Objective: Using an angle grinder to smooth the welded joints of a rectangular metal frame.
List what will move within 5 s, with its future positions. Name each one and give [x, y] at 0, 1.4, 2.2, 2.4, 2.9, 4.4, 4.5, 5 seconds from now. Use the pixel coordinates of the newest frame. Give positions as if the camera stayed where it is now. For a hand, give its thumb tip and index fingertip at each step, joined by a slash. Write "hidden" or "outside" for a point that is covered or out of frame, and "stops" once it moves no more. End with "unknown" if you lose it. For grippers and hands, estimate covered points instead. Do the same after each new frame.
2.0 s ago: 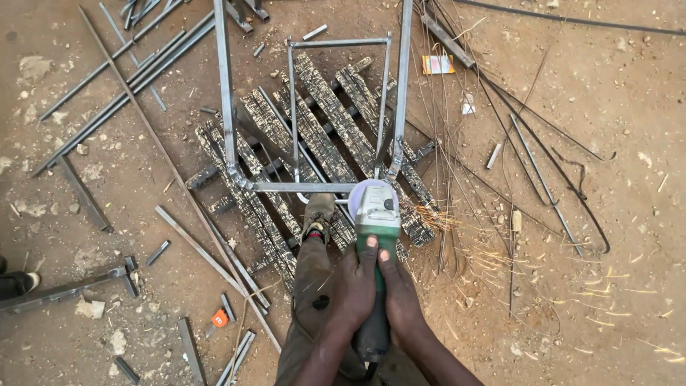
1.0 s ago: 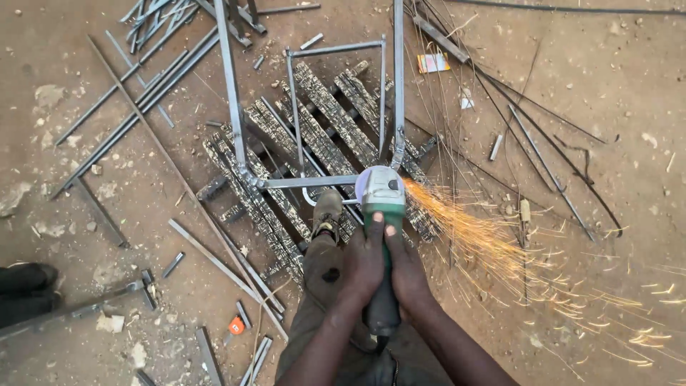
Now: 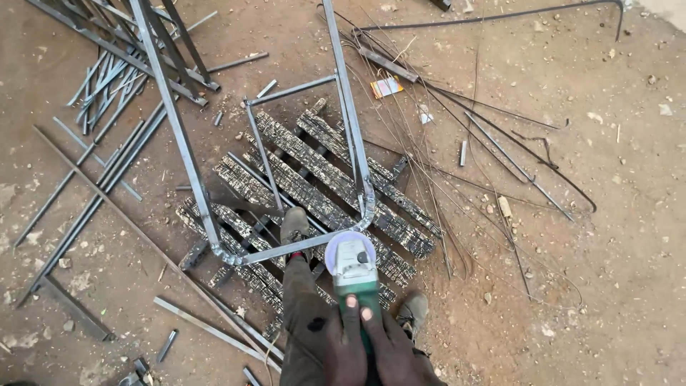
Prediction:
green angle grinder: [358, 298] [358, 290] [365, 281] [373, 275] [382, 257] [393, 238] [391, 248] [390, 241]
left hand: [349, 299]/[362, 310] [349, 289]/[362, 299] [356, 283]/[366, 281] [365, 274]/[375, 285] [376, 259]/[388, 269] [385, 239]/[394, 239] [382, 249]/[399, 261] [380, 238]/[395, 255]
right hand: [367, 307]/[361, 306] [368, 298]/[365, 297] [374, 291]/[363, 298] [384, 283]/[372, 292] [393, 266]/[379, 274] [402, 245]/[391, 261] [400, 253]/[388, 269] [399, 246]/[387, 257]

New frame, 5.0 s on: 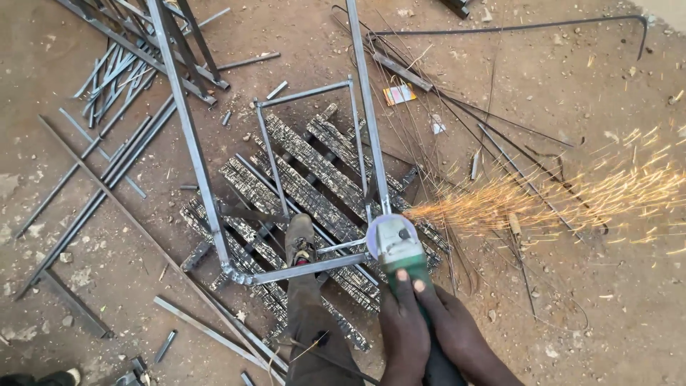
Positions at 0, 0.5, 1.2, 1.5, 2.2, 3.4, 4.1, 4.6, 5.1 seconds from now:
green angle grinder: [407, 274] [402, 270] [406, 286] [409, 274] [409, 275] [407, 294] [403, 269] [412, 253] [390, 313]
left hand: [398, 273]/[411, 288] [394, 269]/[411, 285] [399, 283]/[411, 303] [403, 270]/[412, 289] [404, 275]/[419, 291] [400, 291]/[419, 303] [396, 271]/[403, 283] [410, 247]/[414, 258] [384, 312]/[397, 324]
right hand: [418, 283]/[403, 291] [412, 281]/[398, 294] [410, 293]/[408, 307] [414, 282]/[409, 293] [413, 279]/[406, 295] [413, 314]/[396, 318] [416, 279]/[401, 293] [431, 280]/[412, 292] [402, 326]/[398, 348]

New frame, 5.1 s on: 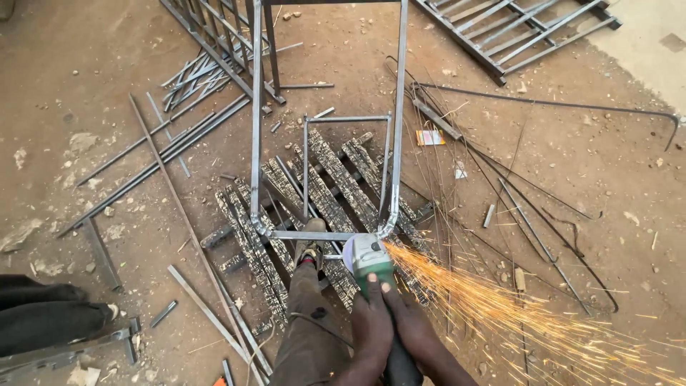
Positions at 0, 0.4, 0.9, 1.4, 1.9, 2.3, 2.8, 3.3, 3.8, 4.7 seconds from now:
green angle grinder: [376, 280] [371, 278] [367, 278] [376, 277] [368, 279] [371, 279] [361, 278] [376, 275] [384, 271] [395, 266]
left hand: [371, 277]/[380, 299] [367, 273]/[378, 293] [362, 273]/[374, 294] [369, 273]/[381, 291] [361, 276]/[370, 296] [366, 274]/[367, 285] [352, 276]/[358, 284] [369, 270]/[381, 292] [378, 267]/[381, 285] [389, 260]/[400, 284]
right hand: [384, 286]/[376, 309] [381, 283]/[367, 298] [376, 283]/[361, 297] [383, 282]/[369, 304] [375, 283]/[364, 304] [380, 281]/[365, 303] [369, 282]/[357, 297] [383, 278]/[369, 296] [391, 276]/[374, 289] [401, 271]/[386, 294]

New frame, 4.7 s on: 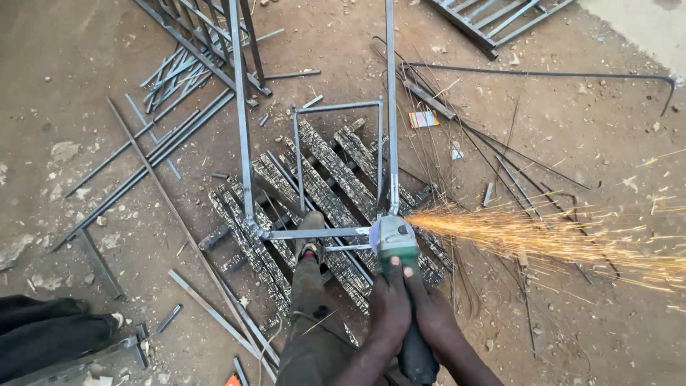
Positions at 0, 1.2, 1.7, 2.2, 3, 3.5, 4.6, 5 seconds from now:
green angle grinder: [400, 264] [409, 268] [415, 257] [415, 249] [425, 240] [424, 245] [419, 238] [416, 237]
left hand: [394, 258]/[406, 280] [404, 264]/[413, 285] [409, 251]/[421, 277] [408, 242]/[418, 268] [418, 232]/[432, 260] [418, 238]/[432, 259] [413, 232]/[426, 255] [412, 230]/[421, 252]
right hand: [407, 270]/[393, 292] [419, 278]/[409, 288] [426, 273]/[407, 277] [428, 264]/[412, 271] [435, 256]/[420, 268] [437, 261]/[420, 268] [432, 253]/[415, 265] [430, 250]/[413, 259]

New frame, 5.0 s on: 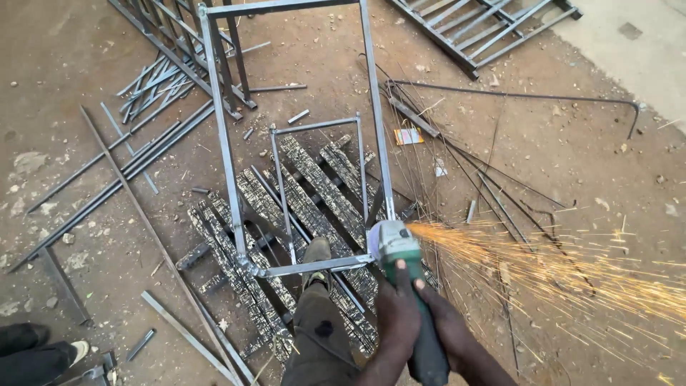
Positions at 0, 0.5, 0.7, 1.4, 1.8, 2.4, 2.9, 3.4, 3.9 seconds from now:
green angle grinder: [404, 269] [408, 245] [411, 280] [410, 254] [408, 270] [397, 293] [393, 307] [394, 305] [392, 301]
left hand: [401, 263]/[409, 284] [399, 235]/[408, 259] [405, 276]/[415, 295] [410, 272]/[422, 293] [405, 268]/[380, 262] [389, 288]/[400, 310] [389, 300]/[399, 322] [392, 299]/[395, 321] [390, 300]/[393, 316]
right hand: [419, 284]/[402, 292] [424, 297]/[403, 307] [426, 295]/[407, 305] [425, 264]/[408, 276] [427, 282]/[410, 299] [412, 306]/[392, 320] [412, 320]/[393, 328] stops

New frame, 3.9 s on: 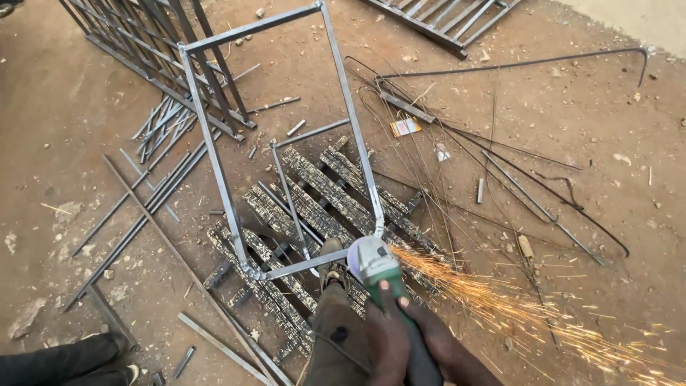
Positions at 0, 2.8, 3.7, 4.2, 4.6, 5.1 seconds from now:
green angle grinder: [386, 285] [410, 274] [393, 311] [378, 310] stops
left hand: [383, 284]/[392, 301] [415, 277]/[409, 288] [394, 316]/[399, 325] [380, 313]/[375, 305] [386, 312]/[372, 303] [385, 314]/[366, 302]
right hand: [402, 301]/[387, 310] [423, 351]/[396, 365] [408, 323]/[399, 338] [392, 322]/[384, 314] [393, 321]/[383, 315] [389, 320]/[370, 312]

